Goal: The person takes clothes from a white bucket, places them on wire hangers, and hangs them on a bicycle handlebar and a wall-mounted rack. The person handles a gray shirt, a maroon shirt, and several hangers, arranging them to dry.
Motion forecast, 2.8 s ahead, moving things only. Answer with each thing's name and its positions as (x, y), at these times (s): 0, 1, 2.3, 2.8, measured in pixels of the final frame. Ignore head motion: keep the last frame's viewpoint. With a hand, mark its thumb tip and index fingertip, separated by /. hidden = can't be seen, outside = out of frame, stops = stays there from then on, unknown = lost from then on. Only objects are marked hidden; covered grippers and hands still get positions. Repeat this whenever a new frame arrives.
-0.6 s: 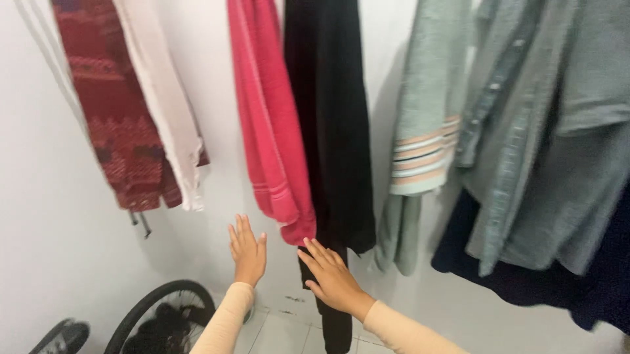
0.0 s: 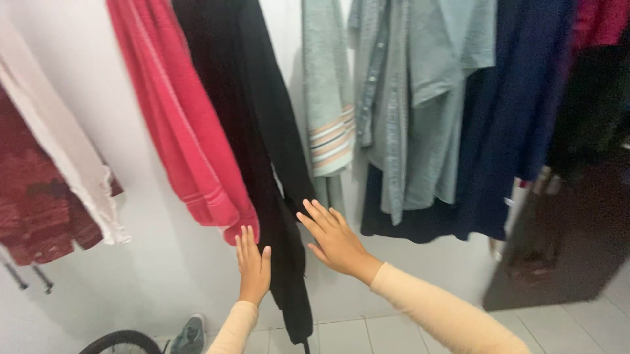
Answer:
navy blue garment: (497, 148) (497, 148) (442, 41) (446, 49)
left hand: (266, 248)/(249, 228) (481, 142)/(484, 98) outside outside
right hand: (311, 245)/(299, 215) (497, 139)/(508, 83) outside outside

